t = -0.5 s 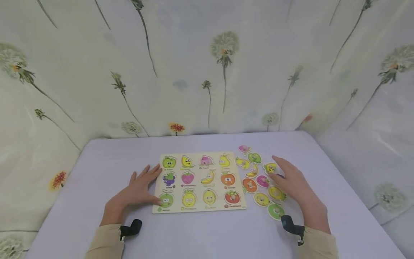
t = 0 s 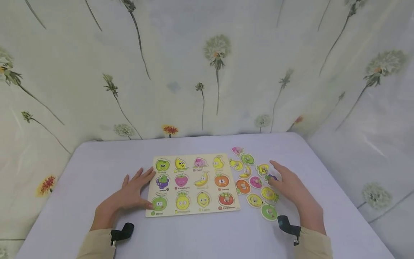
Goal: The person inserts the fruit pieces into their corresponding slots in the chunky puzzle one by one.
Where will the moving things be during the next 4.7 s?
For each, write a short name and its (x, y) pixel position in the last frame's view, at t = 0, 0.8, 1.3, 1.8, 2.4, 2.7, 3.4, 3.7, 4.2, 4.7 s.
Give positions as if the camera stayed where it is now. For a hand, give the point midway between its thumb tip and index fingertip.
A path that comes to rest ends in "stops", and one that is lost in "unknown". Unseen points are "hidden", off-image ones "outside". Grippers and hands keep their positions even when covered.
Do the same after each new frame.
purple grape puzzle piece: (272, 177) (270, 180) (270, 179) (269, 179) (268, 178) (265, 176) (254, 177) (247, 177) (237, 177) (228, 177)
right hand: (275, 169) (276, 177) (275, 177) (276, 177) (275, 175) (272, 174) (260, 175) (254, 176) (244, 175) (236, 175)

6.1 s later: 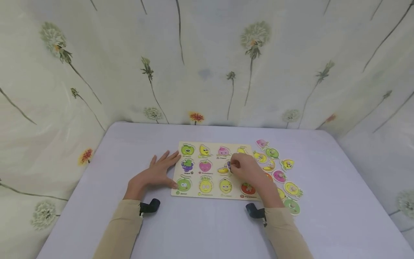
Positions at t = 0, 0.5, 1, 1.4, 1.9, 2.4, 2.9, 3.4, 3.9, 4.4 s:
purple grape puzzle piece: (230, 166) (225, 166) (218, 167) (214, 167) (207, 166) (201, 166) (197, 164) (190, 164) (187, 165) (185, 165)
right hand: (237, 166) (231, 165) (226, 165) (221, 165) (216, 165) (209, 164) (204, 162) (199, 162) (195, 163) (192, 163)

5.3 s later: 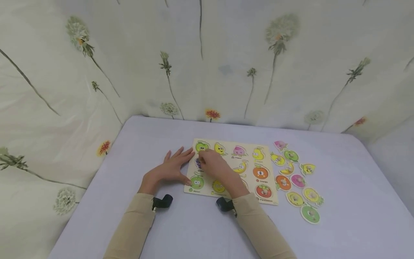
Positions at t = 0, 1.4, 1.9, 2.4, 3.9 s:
right hand: (208, 161) (222, 159) (233, 156) (246, 156) (277, 156)

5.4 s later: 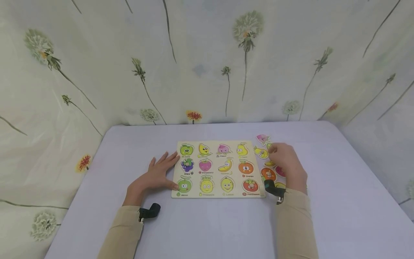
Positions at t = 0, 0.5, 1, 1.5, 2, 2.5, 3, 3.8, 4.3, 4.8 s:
yellow banana puzzle piece: (270, 163) (270, 163) (270, 163) (270, 163) (269, 162) (266, 159) (261, 159) (250, 159) (244, 161) (239, 163)
right hand: (275, 153) (276, 158) (276, 161) (276, 161) (276, 160) (274, 159) (268, 156) (259, 158) (252, 159) (246, 161)

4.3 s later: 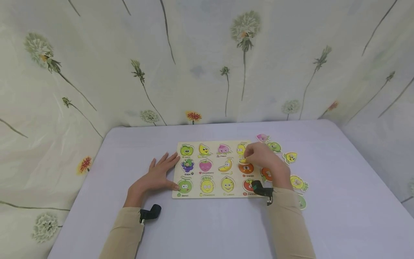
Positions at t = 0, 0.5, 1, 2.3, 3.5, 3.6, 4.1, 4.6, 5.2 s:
yellow banana puzzle piece: (245, 160) (239, 162) (234, 163) (226, 167) (224, 168) (224, 168) (224, 168) (224, 168) (227, 166)
right hand: (253, 159) (247, 161) (242, 160) (235, 164) (233, 166) (233, 166) (233, 166) (234, 165) (245, 157)

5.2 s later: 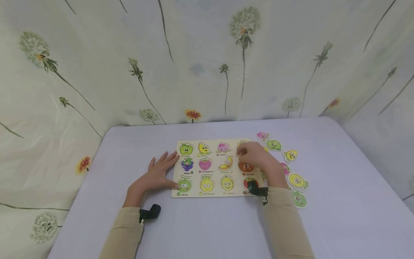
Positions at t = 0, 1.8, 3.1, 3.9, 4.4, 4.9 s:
yellow mango puzzle piece: (265, 149) (259, 149) (259, 148) (253, 148) (247, 148) (244, 148)
right hand: (245, 156) (268, 148) (268, 147) (261, 146) (256, 145) (254, 146)

